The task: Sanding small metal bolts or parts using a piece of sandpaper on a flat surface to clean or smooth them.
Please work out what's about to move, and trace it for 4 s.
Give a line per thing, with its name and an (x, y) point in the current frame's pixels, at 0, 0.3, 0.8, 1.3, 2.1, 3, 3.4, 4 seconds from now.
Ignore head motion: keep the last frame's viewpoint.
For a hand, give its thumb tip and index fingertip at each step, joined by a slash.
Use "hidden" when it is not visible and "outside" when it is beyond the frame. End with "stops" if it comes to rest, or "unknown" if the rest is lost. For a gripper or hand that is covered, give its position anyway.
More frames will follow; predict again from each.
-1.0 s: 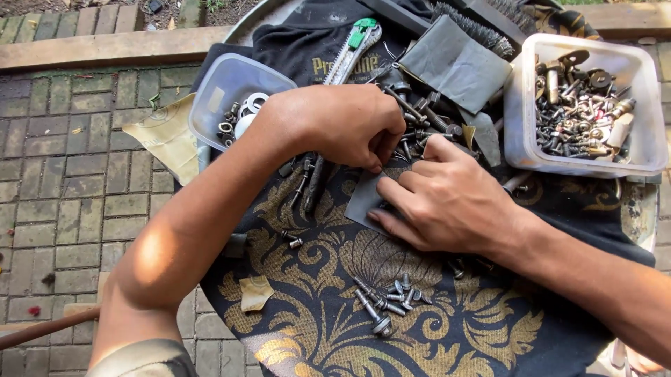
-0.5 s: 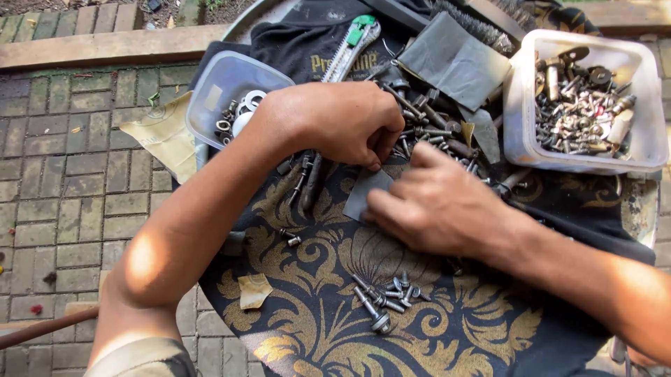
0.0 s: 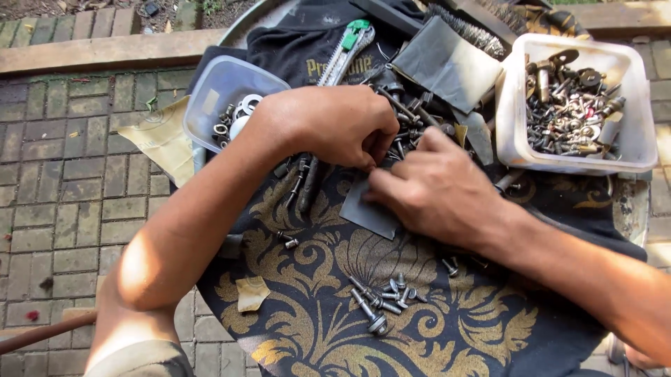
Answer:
small metal bolt: (370, 188) (373, 182) (359, 219) (376, 180) (365, 206) (375, 180) (370, 195) (375, 181)
right hand: (363, 198)/(385, 184) (373, 183)/(387, 179) (362, 218)/(375, 215) (396, 176)/(385, 171) (364, 209)/(384, 205) (371, 184)/(398, 185) (363, 201)/(395, 200) (373, 185)/(399, 185)

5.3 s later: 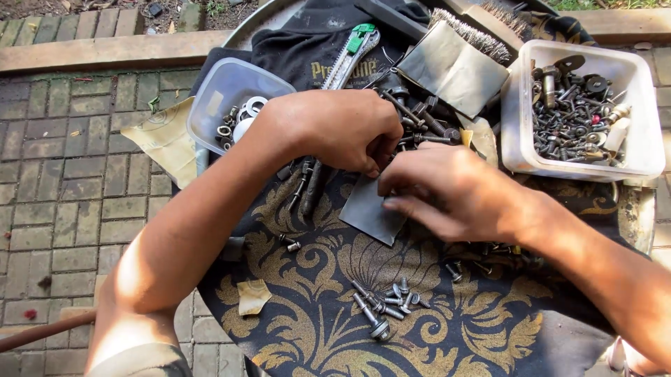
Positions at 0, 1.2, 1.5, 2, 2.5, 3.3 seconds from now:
small metal bolt: (389, 195) (375, 192) (371, 198) (374, 199) (380, 182) (369, 212)
right hand: (387, 207)/(385, 189) (380, 199)/(382, 181) (376, 207)/(379, 195) (372, 207)/(386, 197) (392, 190)/(398, 190) (368, 219)/(386, 212)

